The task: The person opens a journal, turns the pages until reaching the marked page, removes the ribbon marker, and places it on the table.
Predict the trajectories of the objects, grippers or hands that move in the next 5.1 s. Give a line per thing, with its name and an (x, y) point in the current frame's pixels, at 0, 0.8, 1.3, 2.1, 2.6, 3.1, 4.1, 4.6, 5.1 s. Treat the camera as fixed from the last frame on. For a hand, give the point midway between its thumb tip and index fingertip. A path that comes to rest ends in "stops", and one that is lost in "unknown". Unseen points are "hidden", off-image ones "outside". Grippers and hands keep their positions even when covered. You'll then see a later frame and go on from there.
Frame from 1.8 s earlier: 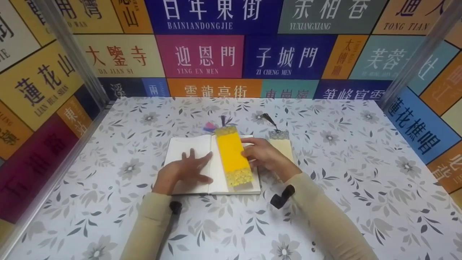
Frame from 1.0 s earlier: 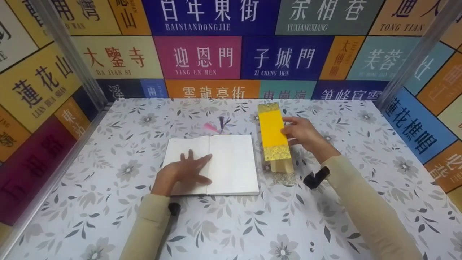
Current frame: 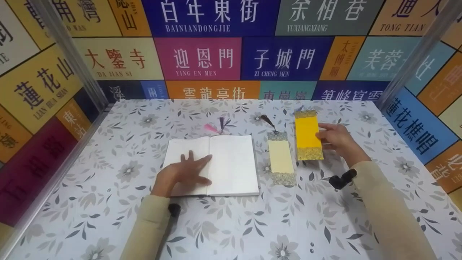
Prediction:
yellow bookmark with blue tassel: (308, 135) (308, 155) stops
right hand: (321, 125) (319, 144) (318, 149) (288, 141) (259, 153) (240, 171) (242, 181) (249, 166) (258, 141)

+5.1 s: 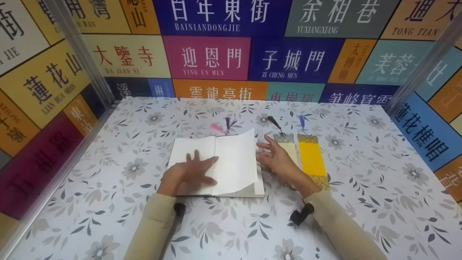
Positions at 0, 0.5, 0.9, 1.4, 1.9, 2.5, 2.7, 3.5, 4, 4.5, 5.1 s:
left hand: (220, 165) (220, 164) (215, 153) (207, 131) (222, 126) (199, 125) (192, 126) (190, 148) (206, 159) (215, 161) (213, 160)
right hand: (265, 143) (261, 148) (257, 148) (246, 149) (218, 157) (215, 168) (221, 168) (237, 153) (235, 153) (235, 157) (234, 158)

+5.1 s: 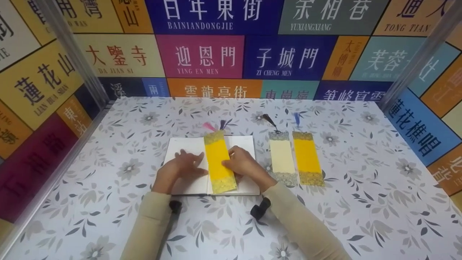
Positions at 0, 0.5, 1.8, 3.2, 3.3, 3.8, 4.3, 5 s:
yellow bookmark with purple tassel: (219, 162) (230, 148) (294, 113) (330, 145) (331, 149) (334, 156) stops
right hand: (230, 156) (241, 142) (307, 108) (343, 141) (344, 145) (347, 156) (346, 157) (309, 145)

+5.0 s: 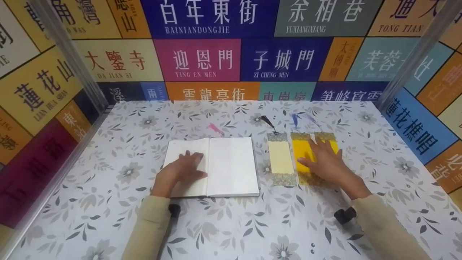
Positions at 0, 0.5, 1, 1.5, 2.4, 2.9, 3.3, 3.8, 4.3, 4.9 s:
right hand: (307, 145) (274, 151) (246, 163) (230, 178) (235, 179) (243, 177) (245, 170) (254, 143) (259, 140) (252, 146)

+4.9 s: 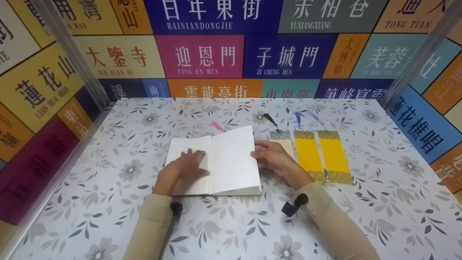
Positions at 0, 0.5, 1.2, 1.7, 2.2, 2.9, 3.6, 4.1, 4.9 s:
left hand: (210, 158) (203, 161) (182, 168) (164, 141) (190, 157) (204, 166) (208, 165) unknown
right hand: (255, 145) (251, 140) (221, 139) (212, 161) (213, 163) (212, 164) (214, 157) (232, 144) (231, 150)

